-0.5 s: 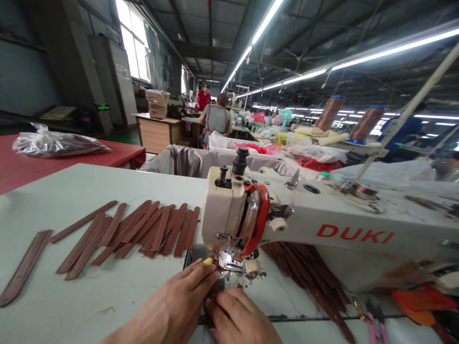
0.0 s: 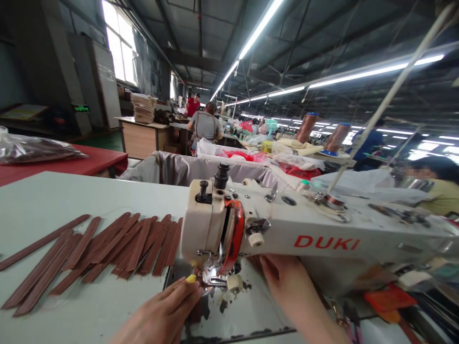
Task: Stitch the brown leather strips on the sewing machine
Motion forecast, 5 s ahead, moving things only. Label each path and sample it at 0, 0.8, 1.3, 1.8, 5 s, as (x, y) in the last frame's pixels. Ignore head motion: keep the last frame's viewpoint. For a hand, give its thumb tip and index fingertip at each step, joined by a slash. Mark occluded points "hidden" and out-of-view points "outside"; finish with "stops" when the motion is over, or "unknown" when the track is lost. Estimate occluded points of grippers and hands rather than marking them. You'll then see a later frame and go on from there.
brown leather strip: (196, 304) hidden hidden (190, 335) (177, 334)
left hand: (174, 320)/(211, 292) (178, 317)/(203, 301) (187, 262)/(197, 258) (146, 324)/(180, 297) (183, 301)/(179, 309)

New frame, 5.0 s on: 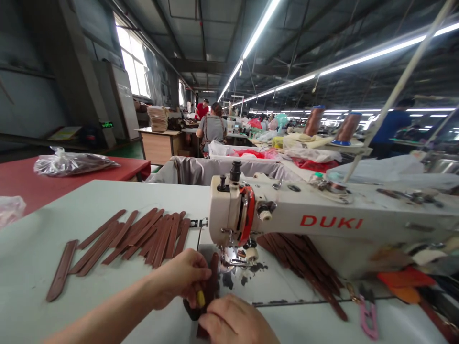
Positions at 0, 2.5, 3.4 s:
brown leather strip: (209, 294) (225, 313) (224, 299)
left hand: (210, 273)/(207, 280) (204, 247)/(216, 252) (207, 290)/(229, 267)
right hand: (209, 324)/(198, 324) (231, 316)/(217, 299) (228, 303)/(218, 282)

